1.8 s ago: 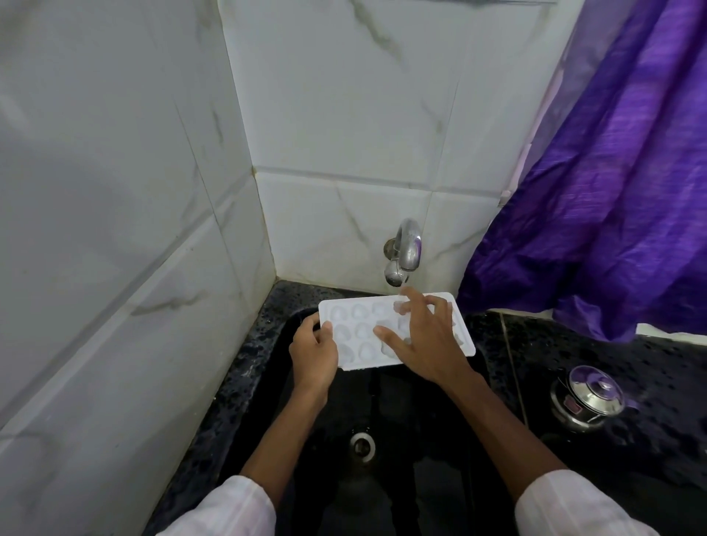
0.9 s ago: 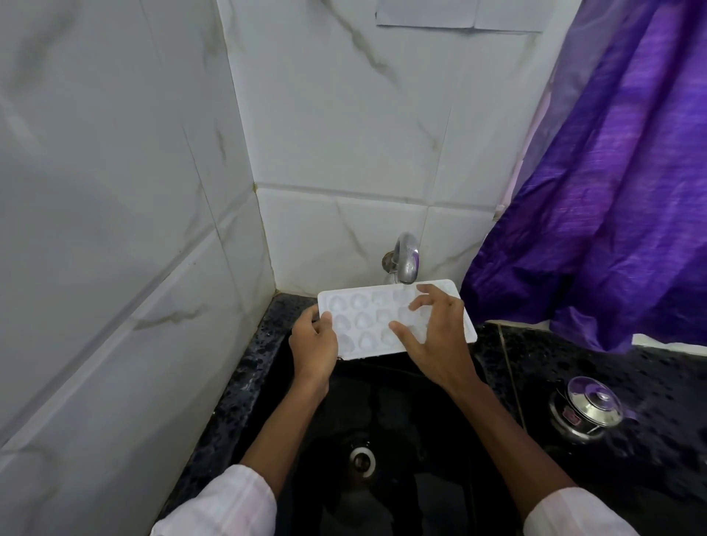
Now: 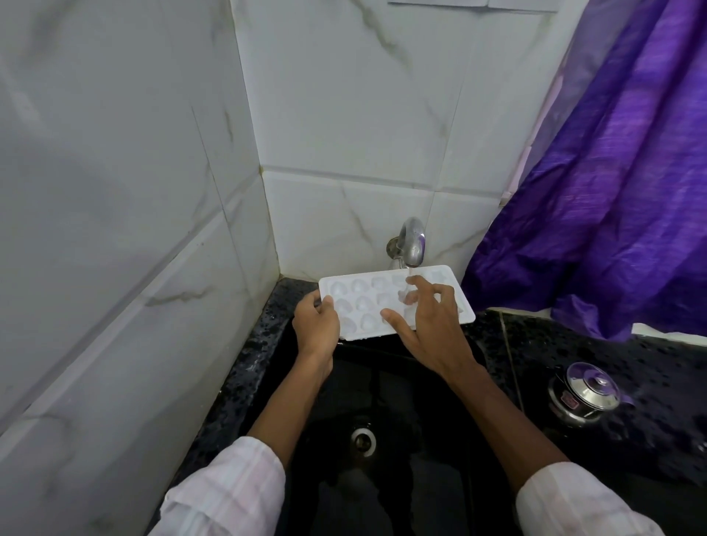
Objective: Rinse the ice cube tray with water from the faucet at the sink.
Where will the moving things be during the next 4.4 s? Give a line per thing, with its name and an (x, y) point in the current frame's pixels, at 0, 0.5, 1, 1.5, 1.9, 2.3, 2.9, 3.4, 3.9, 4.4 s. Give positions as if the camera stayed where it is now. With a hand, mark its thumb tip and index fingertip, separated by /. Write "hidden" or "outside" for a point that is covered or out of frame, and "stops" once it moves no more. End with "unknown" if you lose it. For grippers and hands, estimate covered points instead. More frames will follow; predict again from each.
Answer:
white plastic ice cube tray: (395, 302) (396, 310) (392, 307) (386, 298) (383, 293) (386, 292) (388, 298) (387, 302) (381, 319) (372, 335)
left hand: (322, 297)/(327, 290) (324, 307)/(332, 300) (322, 304)/(326, 297) (317, 298)/(321, 293) (317, 297)/(320, 291) (320, 295)/(323, 289) (322, 297)/(325, 291) (321, 301)/(325, 294) (311, 315)/(316, 309) (301, 324)/(311, 318)
right hand: (385, 309)/(409, 277) (387, 317)/(408, 286) (387, 316)/(408, 281) (386, 327)/(412, 294) (380, 324)/(407, 280) (386, 320)/(408, 274) (393, 326)/(410, 277) (392, 329)/(406, 287) (450, 323)/(470, 308) (440, 344)/(431, 336)

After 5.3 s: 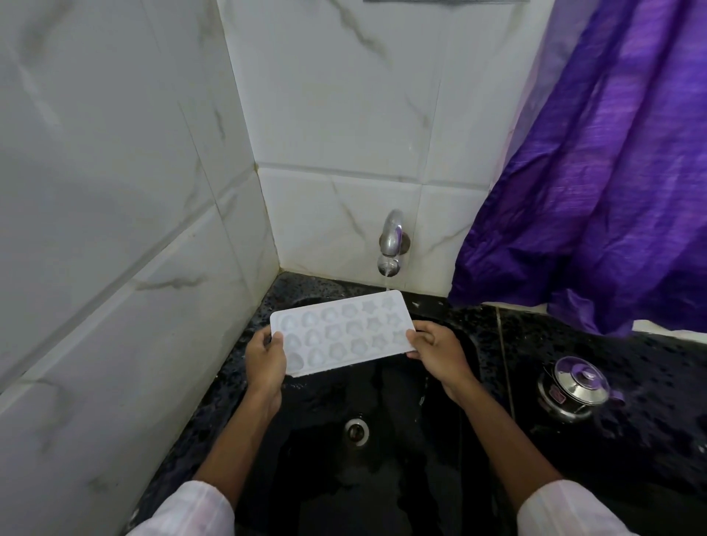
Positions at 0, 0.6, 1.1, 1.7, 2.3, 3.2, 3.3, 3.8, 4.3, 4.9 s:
white plastic ice cube tray: (344, 333) (342, 330) (356, 328) (374, 314) (366, 362) (355, 371) (354, 370) (361, 360) (389, 332) (389, 352)
left hand: (275, 333)/(281, 327) (273, 335)/(280, 330) (289, 334)/(288, 324) (298, 319)/(301, 309) (297, 349)/(301, 338) (289, 353)/(294, 342) (289, 351)/(295, 342) (301, 345)/(306, 336) (318, 327)/(321, 320) (313, 347)/(318, 338)
right hand: (410, 332)/(404, 325) (409, 329)/(404, 320) (421, 335)/(421, 328) (439, 329)/(446, 329) (427, 389)/(431, 388) (389, 261)/(388, 255) (388, 259)/(385, 254) (420, 360)/(418, 354) (459, 349)/(458, 344) (459, 368)/(462, 373)

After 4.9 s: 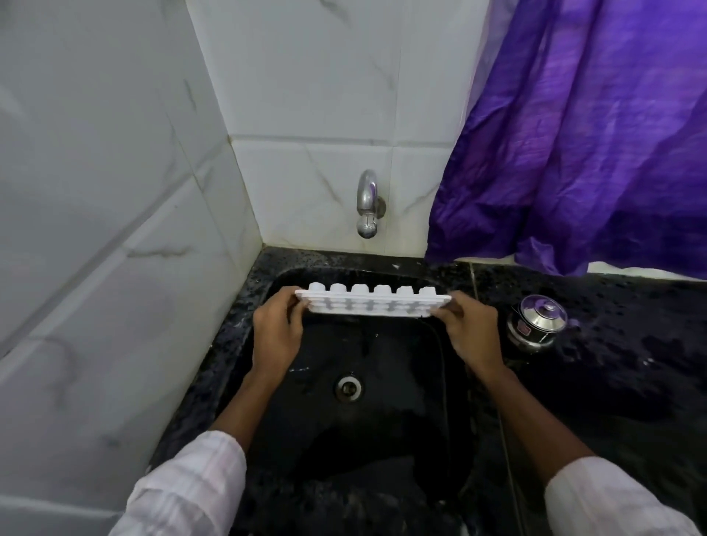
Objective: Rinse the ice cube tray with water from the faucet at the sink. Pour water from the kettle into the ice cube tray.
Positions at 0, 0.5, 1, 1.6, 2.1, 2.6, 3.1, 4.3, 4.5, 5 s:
white plastic ice cube tray: (372, 301) (384, 322) (382, 317) (377, 331) (379, 341) (522, 406) (572, 407) stops
left hand: (302, 302)/(305, 293) (310, 324)/(312, 311) (308, 312)/(309, 295) (306, 325)/(309, 316) (309, 325)/(305, 310) (436, 377)/(443, 358) (495, 388)/(498, 369) (481, 385)/(485, 378) (489, 397)/(493, 389) (479, 411)/(485, 402)
right hand: (436, 309)/(438, 312) (446, 316)/(450, 317) (447, 317)/(451, 318) (438, 333)/(443, 342) (449, 336)/(453, 331) (607, 418)/(611, 413) (656, 414)/(652, 406) (568, 318)/(570, 335) (565, 317)/(570, 332) (566, 314)/(583, 331)

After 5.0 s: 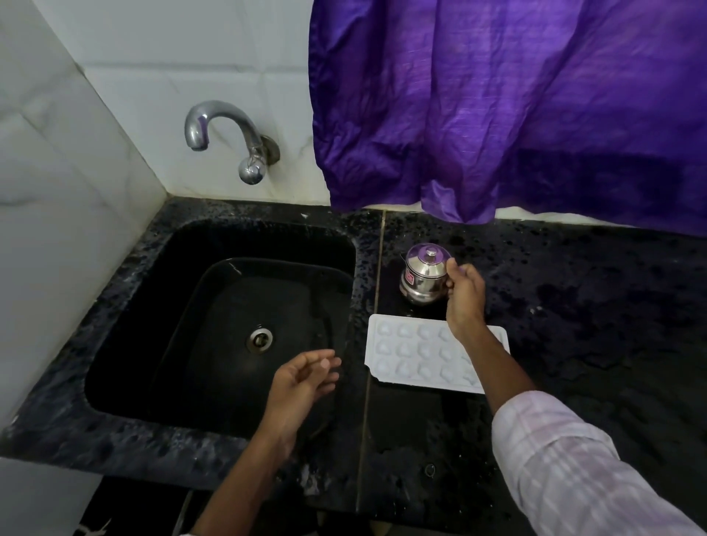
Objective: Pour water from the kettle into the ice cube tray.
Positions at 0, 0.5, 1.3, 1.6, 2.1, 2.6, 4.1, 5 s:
small steel kettle with lid: (425, 273) (447, 301) (435, 322) (433, 318) (424, 316) (418, 316) (418, 315) (428, 343)
left hand: (325, 361)/(334, 353) (342, 356)/(350, 349) (355, 347)/(356, 339) (358, 351)/(359, 340) (359, 353)/(362, 343) stops
right hand: (447, 263)/(456, 280) (473, 283)/(494, 308) (443, 305)/(472, 321) (440, 301)/(470, 317) (428, 299)/(458, 313) (421, 298)/(453, 312) (416, 299)/(449, 310) (428, 327)/(463, 340)

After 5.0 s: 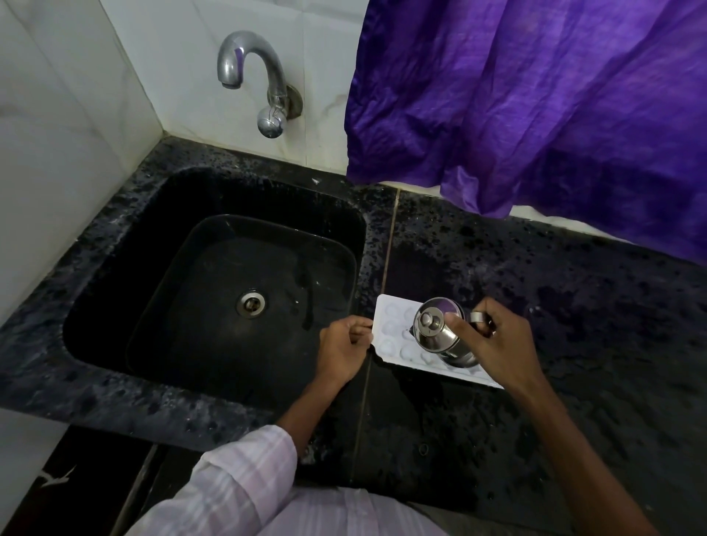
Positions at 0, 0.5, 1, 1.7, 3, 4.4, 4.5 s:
small steel kettle with lid: (446, 332) (456, 349) (474, 359) (507, 368) (556, 388) (523, 354) (516, 352)
right hand: (449, 316)/(484, 333) (460, 334)/(496, 354) (479, 346)/(512, 367) (514, 354)/(548, 381) (565, 372)/(599, 403) (532, 339)/(561, 364) (523, 337)/(554, 362)

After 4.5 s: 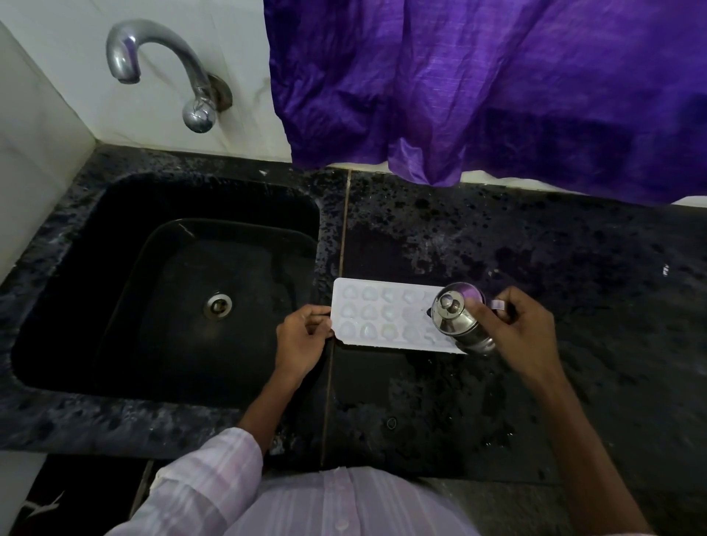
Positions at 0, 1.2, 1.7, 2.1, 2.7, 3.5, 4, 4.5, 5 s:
small steel kettle with lid: (464, 316) (418, 280) (438, 278) (460, 285) (493, 291) (518, 309) (477, 314) (491, 319) (414, 376)
right hand: (469, 301)/(499, 321) (420, 262)/(450, 280) (442, 259)/(470, 279) (466, 266)/(490, 284) (499, 271)/(526, 294) (525, 290)/(553, 315) (485, 296)/(512, 318) (523, 294)/(546, 319) (446, 356)/(456, 375)

